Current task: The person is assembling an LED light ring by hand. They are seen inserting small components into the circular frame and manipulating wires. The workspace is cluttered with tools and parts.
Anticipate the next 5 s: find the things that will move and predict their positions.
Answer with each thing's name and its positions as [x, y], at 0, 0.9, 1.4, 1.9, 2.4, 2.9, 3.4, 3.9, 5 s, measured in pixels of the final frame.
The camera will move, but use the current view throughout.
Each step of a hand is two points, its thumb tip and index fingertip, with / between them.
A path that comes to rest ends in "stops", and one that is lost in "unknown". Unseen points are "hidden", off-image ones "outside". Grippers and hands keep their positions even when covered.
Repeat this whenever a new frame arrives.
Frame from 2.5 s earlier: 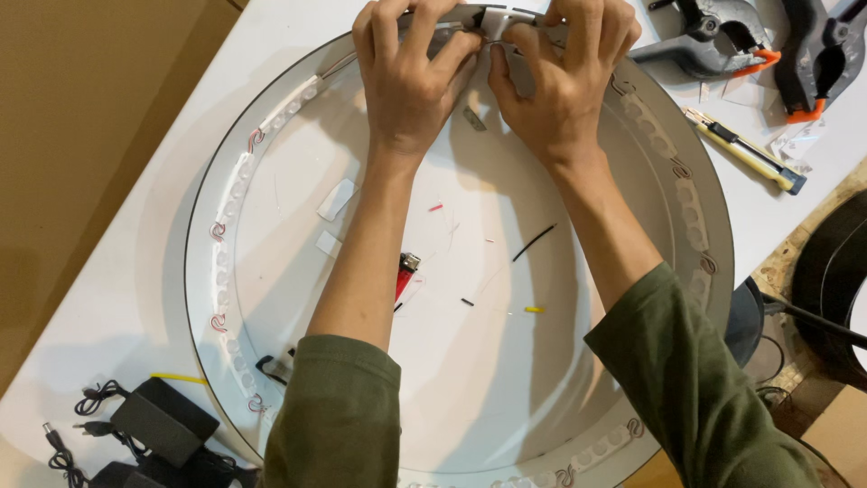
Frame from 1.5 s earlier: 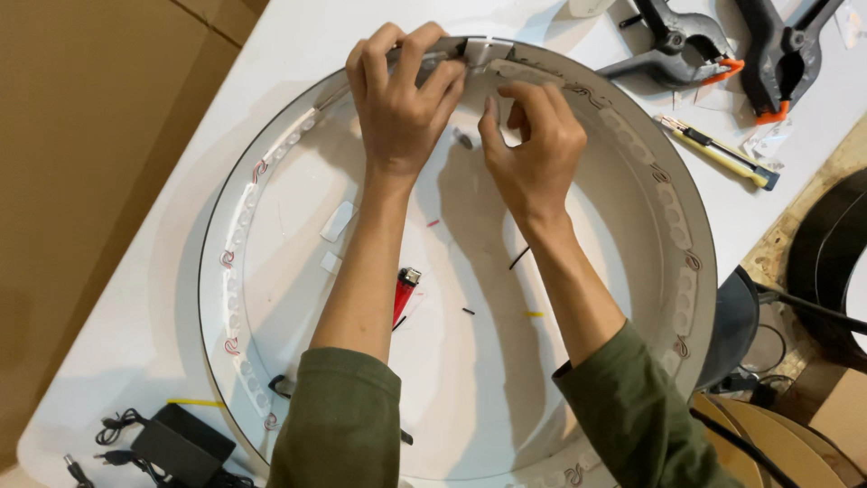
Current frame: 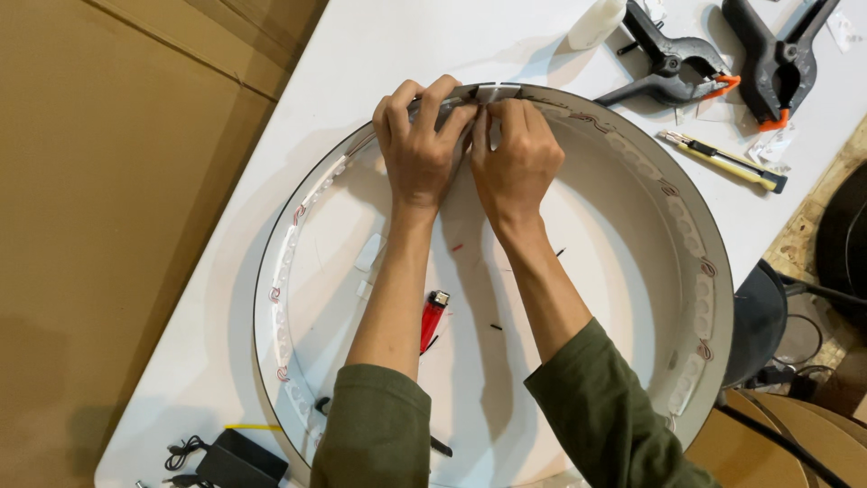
thin wire leads: [480, 107] [482, 104] [483, 104] [484, 105] [486, 105] [484, 108] [479, 111] [462, 112] [462, 117]
left hand: [452, 89]/[467, 112] [476, 96]/[463, 115] [480, 98]/[463, 109] [477, 100]/[466, 105] [479, 102]/[466, 106] [476, 102]/[467, 107] [462, 116]/[466, 107] [440, 149]/[448, 100] [445, 121]/[443, 118]
right hand: [492, 111]/[490, 123] [493, 111]/[497, 118] [492, 112]/[496, 112] [489, 125]/[491, 107] [494, 109]/[496, 105] [491, 124]/[490, 109] [489, 121]/[490, 122] [470, 112]/[471, 112] [464, 120]/[469, 117]

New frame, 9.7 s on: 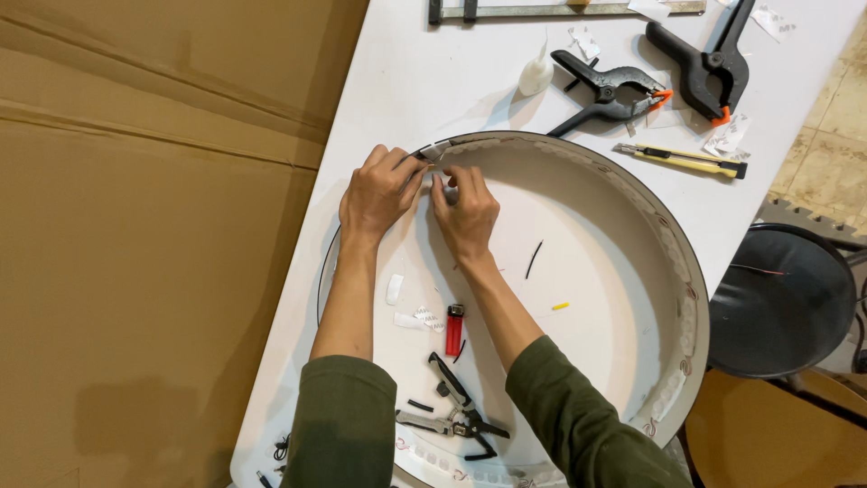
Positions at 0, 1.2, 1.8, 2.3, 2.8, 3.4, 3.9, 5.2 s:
right hand: [436, 176]/[444, 172] [437, 169]/[440, 166] [434, 168]/[433, 166] [450, 165]/[446, 163] [447, 167]/[443, 171] [434, 170]/[438, 165] [438, 168]/[437, 165] [441, 174]/[444, 166]

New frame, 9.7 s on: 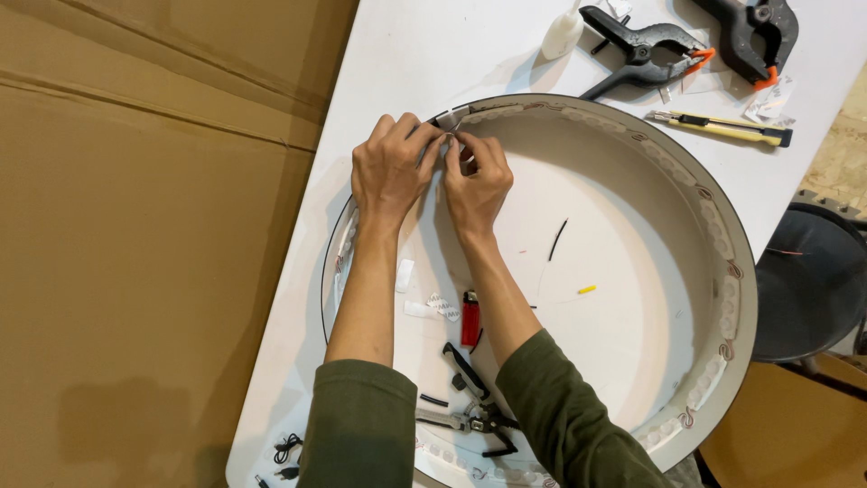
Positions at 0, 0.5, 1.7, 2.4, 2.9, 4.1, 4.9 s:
right hand: [453, 142]/[456, 135] [454, 142]/[458, 134] [449, 137]/[447, 138] [442, 138]/[440, 145] [456, 149]/[463, 132] [450, 142]/[452, 134] [446, 136]/[451, 140]

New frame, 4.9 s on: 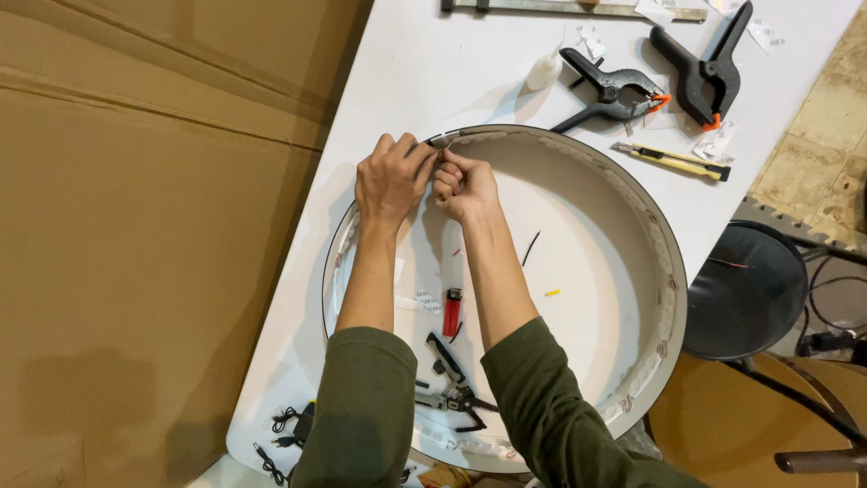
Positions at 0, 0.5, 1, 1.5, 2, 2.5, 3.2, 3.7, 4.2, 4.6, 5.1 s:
right hand: [442, 151]/[447, 156] [460, 178]/[465, 172] [447, 167]/[454, 158] [445, 163]/[453, 155] [444, 160]/[449, 154] [447, 158]/[445, 153] [446, 153]/[443, 155] [459, 178]/[460, 169] [447, 162]/[453, 154] [446, 157]/[447, 153] [449, 148]/[447, 154]

